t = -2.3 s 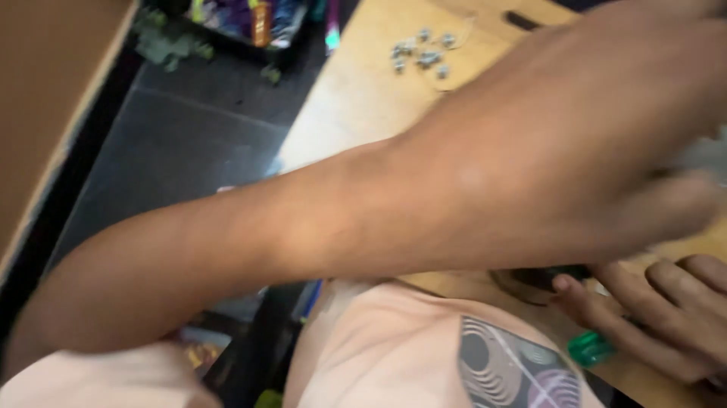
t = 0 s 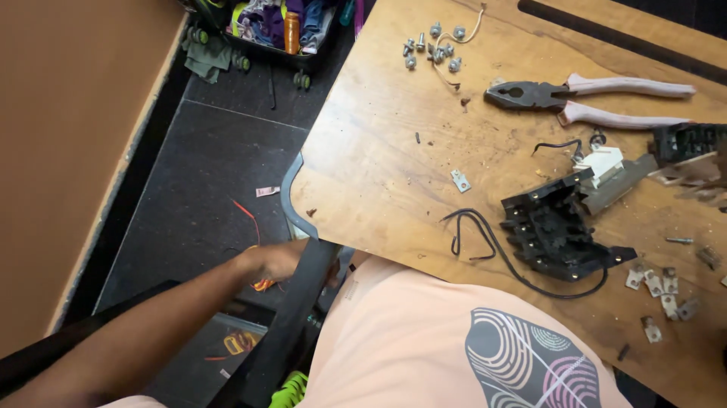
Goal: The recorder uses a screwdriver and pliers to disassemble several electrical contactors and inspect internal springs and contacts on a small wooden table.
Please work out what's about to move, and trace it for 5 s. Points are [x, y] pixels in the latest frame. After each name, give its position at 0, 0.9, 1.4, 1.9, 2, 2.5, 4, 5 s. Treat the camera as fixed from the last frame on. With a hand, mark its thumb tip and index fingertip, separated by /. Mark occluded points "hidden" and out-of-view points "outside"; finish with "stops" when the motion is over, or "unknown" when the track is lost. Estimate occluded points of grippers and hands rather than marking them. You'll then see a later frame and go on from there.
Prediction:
silver coil spring: hidden hidden outside outside outside outside [595, 260] [605, 248]
left hand: [337, 284]/[335, 282] [366, 294]/[355, 287] [344, 280]/[345, 287] [285, 114]/[279, 99] [435, 184]/[435, 151] [565, 259]/[590, 234] [575, 274]/[595, 251] [669, 219]/[682, 164]

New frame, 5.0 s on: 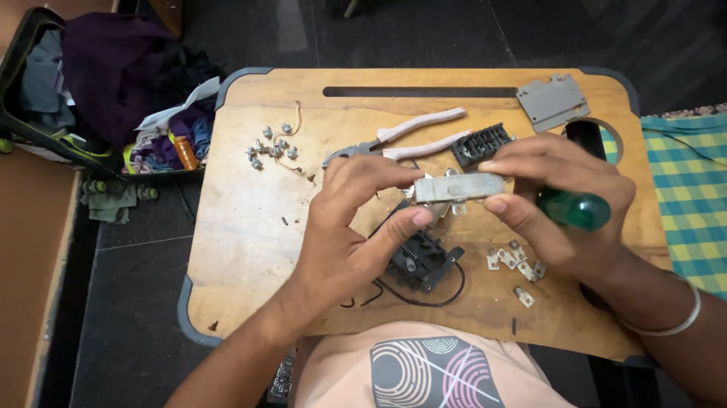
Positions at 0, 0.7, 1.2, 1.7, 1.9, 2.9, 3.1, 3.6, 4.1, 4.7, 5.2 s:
green-handled screwdriver: [570, 207] [542, 242] [553, 215] [553, 205] [551, 202] [559, 202] [556, 200] [552, 118] [469, 140] [492, 140] [492, 140]
gray metal armature bar: [459, 187] [445, 200] [447, 193] [450, 198] [450, 199] [455, 199] [452, 199] [431, 190] [425, 192] [410, 184] [411, 181]
white slotted contact holder with tab: hidden hidden hidden [454, 222] [458, 227] [465, 230] [463, 227] [445, 208] [437, 209] [420, 193] [423, 191]
white slotted contact holder with tab: hidden hidden hidden [435, 223] [437, 228] [442, 230] [440, 229] [423, 210] [416, 211] [400, 197] [403, 194]
white slotted contact holder: hidden hidden hidden hidden [416, 232] [421, 232] [419, 230] [404, 214] [399, 214] [383, 201] [386, 198]
left hand: [426, 219]/[415, 179] [418, 213]/[417, 172] [422, 212]/[417, 171] [427, 214]/[416, 190] [424, 211]/[419, 202] [416, 193]/[427, 225] [417, 192]/[424, 223] [399, 184]/[406, 215] [391, 182]/[393, 221] [374, 176]/[379, 211] [377, 174]/[383, 211]
right hand: [487, 196]/[491, 164] [472, 225]/[483, 188] [476, 210]/[481, 173] [482, 210]/[480, 183] [482, 204]/[478, 189] [485, 202]/[488, 199] [484, 202]/[488, 199] [527, 137]/[541, 104] [469, 154]/[455, 126] [525, 181]/[516, 170] [541, 211]/[545, 194]

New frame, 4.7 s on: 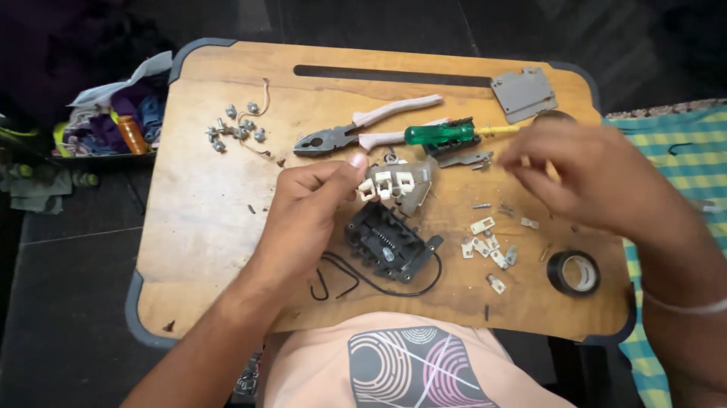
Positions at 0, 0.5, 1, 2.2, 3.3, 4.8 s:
gray metal armature bar: [394, 171] [396, 168] [397, 168] [401, 176] [422, 182] [430, 189]
white slotted contact holder: [482, 226] [482, 226] [482, 226] [496, 204] [492, 169] [467, 206]
white slotted contact holder with tab: [404, 181] [408, 179] [410, 178] [414, 189] [435, 206] [445, 214]
white slotted contact holder with tab: [384, 185] [387, 181] [387, 181] [394, 192] [415, 209] [424, 217]
white slotted contact holder: [366, 189] [369, 186] [370, 185] [376, 196] [397, 212] [404, 222]
left hand: [356, 162]/[361, 199] [360, 160]/[365, 199] [360, 158]/[367, 198] [367, 166]/[363, 212] [395, 184]/[400, 197] [401, 190]/[403, 196]
right hand: [507, 172]/[499, 160] [518, 202]/[522, 185] [520, 206]/[527, 190] [504, 214]/[505, 202] [503, 177]/[511, 159] [510, 206]/[514, 197]

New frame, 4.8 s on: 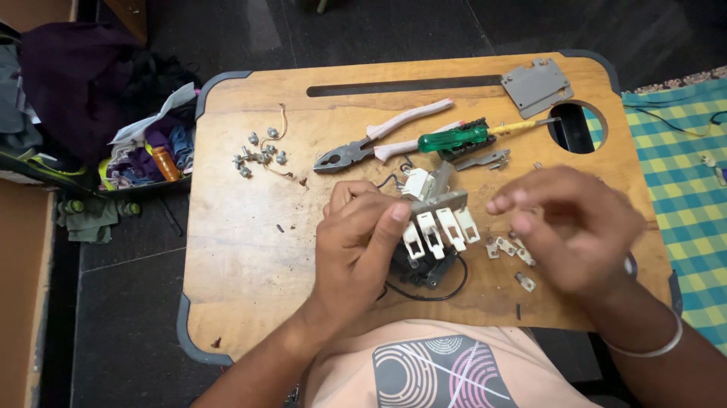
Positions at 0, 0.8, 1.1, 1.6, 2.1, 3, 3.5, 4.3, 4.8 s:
gray metal armature bar: [434, 206] [459, 211] [456, 206] [463, 208] [477, 205] [468, 198] [477, 199] [473, 199] [465, 179]
white slotted contact holder: [467, 224] [485, 231] [479, 226] [480, 220] [495, 209] [496, 210] [503, 204] [502, 209] [505, 189]
white slotted contact holder with tab: [451, 229] [465, 238] [462, 234] [465, 227] [475, 219] [472, 220] [484, 214] [479, 214] [472, 199]
white slotted contact holder with tab: [431, 233] [450, 244] [446, 240] [448, 237] [460, 228] [453, 226] [469, 221] [458, 223] [454, 209]
white slotted contact holder: [412, 240] [435, 251] [431, 246] [434, 243] [448, 239] [440, 240] [450, 229] [438, 235] [435, 223]
left hand: [406, 210]/[410, 215] [431, 226]/[438, 210] [425, 219]/[435, 208] [430, 223]/[436, 203] [445, 228]/[447, 201] [432, 218]/[437, 196] [443, 224]/[443, 198] [436, 214]/[441, 193] [425, 202]/[432, 180]
right hand: [514, 215]/[516, 206] [496, 208]/[469, 197] [495, 201]/[465, 195] [493, 214]/[466, 187] [467, 242]/[459, 174] [472, 244]/[480, 172] [460, 241]/[477, 178] [470, 229]/[469, 229] [467, 236]/[468, 212]

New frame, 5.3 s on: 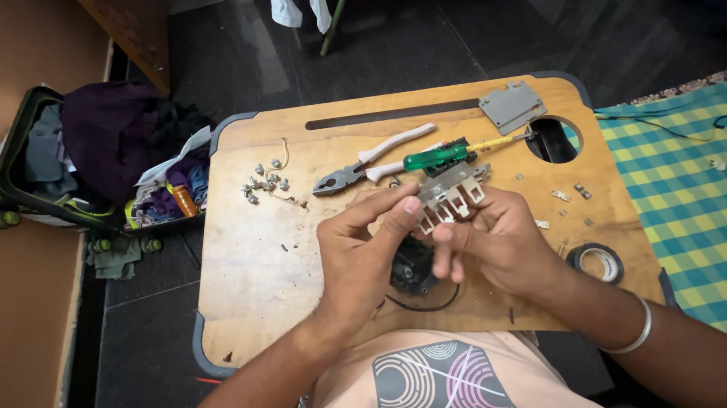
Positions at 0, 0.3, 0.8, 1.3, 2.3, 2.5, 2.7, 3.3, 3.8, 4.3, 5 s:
gray metal armature bar: [445, 182] [449, 192] [450, 193] [447, 190] [313, 233] [312, 235] [311, 234] [289, 237] stops
black contactor base housing: [413, 269] [413, 269] [413, 269] [413, 269] [413, 269] [413, 269] [413, 269] [401, 272] [354, 266] [338, 260] [338, 260]
white coil with metal core: [401, 204] [401, 204] [401, 204] [401, 204] [401, 204] [401, 204] [401, 204] [401, 204] [374, 214] stops
bent black wire: [407, 307] [407, 307] [407, 307] [407, 307] [407, 307] [407, 307] [407, 307] [407, 307] [366, 320] [317, 308] [317, 308]
white slotted contact holder: [473, 190] [473, 196] [470, 204] [467, 204] [481, 186] [508, 179] [504, 190] [454, 226] [429, 215] [459, 224] [473, 219]
white slotted contact holder with tab: [458, 203] [456, 210] [453, 206] [450, 207] hidden hidden hidden [440, 224] [413, 211] [442, 224] [461, 217]
white slotted contact holder: [425, 222] [423, 227] [420, 231] [423, 230] [462, 192] [486, 185] [480, 197] [425, 233] [396, 221] [424, 235] [428, 266]
left hand: [415, 209]/[415, 186] [417, 211]/[418, 189] [417, 212]/[420, 192] [418, 212]/[417, 191] [297, 223]/[298, 222] [297, 224]/[293, 227] [293, 226]/[287, 227] [431, 317]/[382, 220] [364, 305]/[339, 212] [404, 326]/[379, 249] [432, 325]/[428, 283]
right hand: [444, 230]/[429, 216] [473, 211]/[425, 200] [441, 215]/[413, 213] [432, 215]/[411, 226] [478, 191]/[456, 201] [499, 186]/[485, 197] [489, 206]/[489, 218] [431, 236]/[436, 236] [402, 226]/[402, 230] [429, 237]/[435, 247] [448, 236]/[441, 224]

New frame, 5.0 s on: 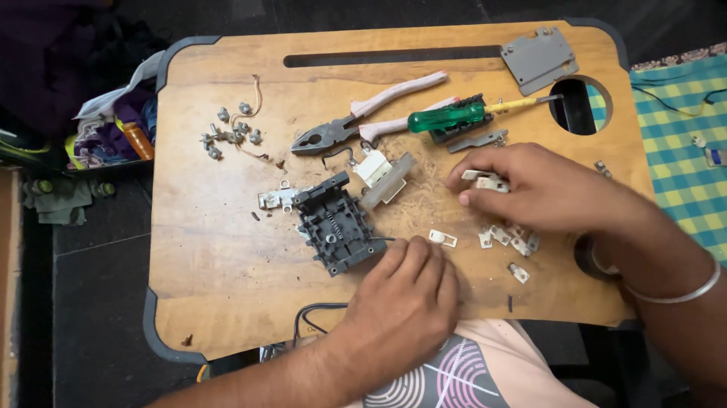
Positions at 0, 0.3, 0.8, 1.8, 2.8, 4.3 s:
green-handled screwdriver: [479, 112] [479, 112] [479, 112] [479, 111] [693, 70] [559, 318]
white slotted contact holder: [495, 186] hidden hidden [462, 218] stops
white slotted contact holder with tab: [484, 182] [458, 203] [457, 193] [453, 203] stops
white slotted contact holder with tab: [474, 175] [446, 202] [425, 221] [425, 221] hidden hidden
left hand: [442, 305]/[441, 257] [458, 306]/[443, 247] [460, 305]/[442, 246] [473, 299]/[459, 242] [483, 305]/[450, 230] [480, 302]/[450, 228]
right hand: [465, 203]/[455, 187] [455, 215]/[431, 193] [454, 207]/[443, 178] [514, 118]/[522, 97] [583, 101]/[600, 98] [513, 270]/[506, 256]

